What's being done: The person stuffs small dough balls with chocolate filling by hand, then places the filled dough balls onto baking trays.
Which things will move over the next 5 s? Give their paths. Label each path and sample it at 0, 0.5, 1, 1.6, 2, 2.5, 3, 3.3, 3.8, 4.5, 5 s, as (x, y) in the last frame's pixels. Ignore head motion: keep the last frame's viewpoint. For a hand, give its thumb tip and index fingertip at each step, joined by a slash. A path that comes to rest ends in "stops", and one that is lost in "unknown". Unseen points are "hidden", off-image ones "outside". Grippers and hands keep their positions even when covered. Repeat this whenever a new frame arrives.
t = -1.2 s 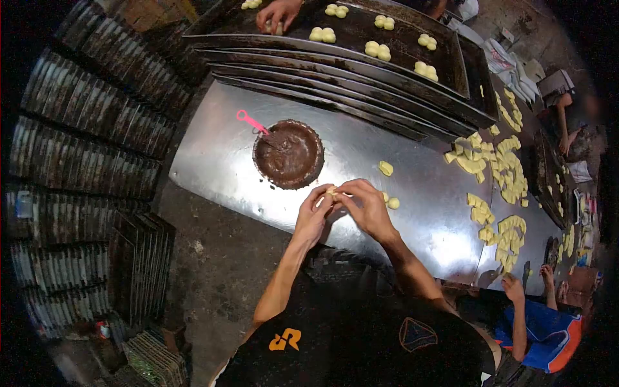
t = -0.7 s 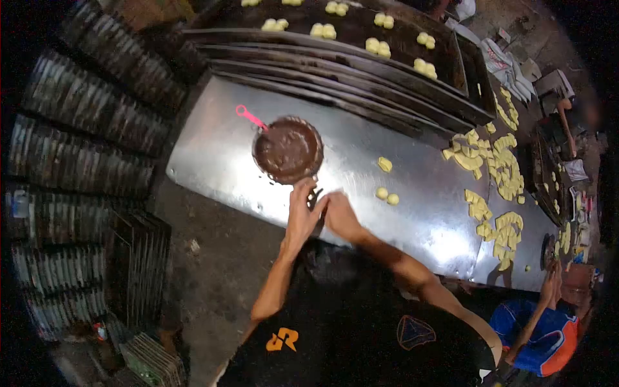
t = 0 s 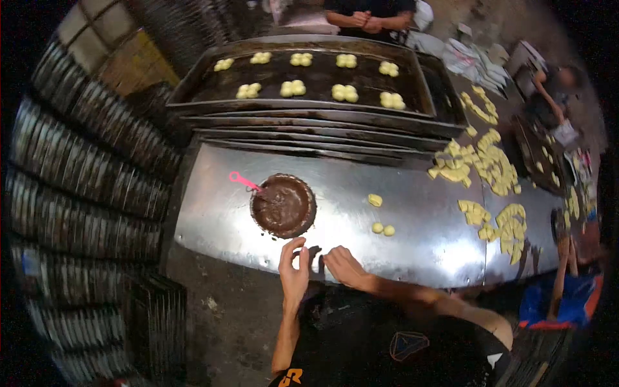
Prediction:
yellow dough ball: hidden (376, 251) (390, 240) stops
yellow dough piece: (374, 200) (374, 200) (385, 201) (297, 239) (284, 227) (312, 245) (343, 234) (328, 236) (329, 233) hidden hidden
left hand: (304, 249)/(303, 240) (346, 229)/(345, 222) (387, 206)/(383, 194) (290, 248)/(288, 245) (271, 240)/(274, 234) (298, 240)/(299, 227) (334, 242)/(335, 221) (325, 237)/(328, 225) (323, 234)/(325, 232) (307, 244)/(307, 235) (311, 249)/(312, 242)
right hand: (333, 255)/(333, 251) (370, 255)/(376, 244) (393, 213)/(394, 205) (301, 236)/(295, 232) (291, 224)/(283, 222) (323, 239)/(315, 233) (345, 238)/(340, 228) (335, 242)/(330, 229) (334, 236)/(334, 229) (331, 257)/(330, 252) (341, 239)/(341, 235)

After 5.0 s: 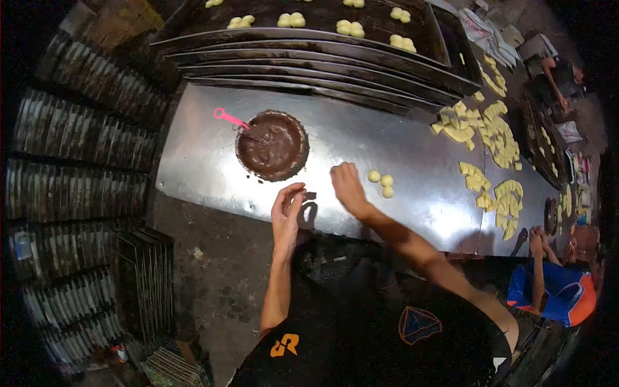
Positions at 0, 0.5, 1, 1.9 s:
yellow dough ball: (388, 192) (385, 189) (382, 186) (368, 180)
yellow dough piece: hidden (353, 191) (372, 184) (359, 177)
left hand: (302, 194)/(303, 186) (348, 196)/(342, 179) (374, 189)/(373, 170) (357, 184)/(361, 168)
right hand: (335, 186)/(334, 181) (369, 184)/(371, 175) (381, 194)/(391, 185) (364, 187)/(365, 171)

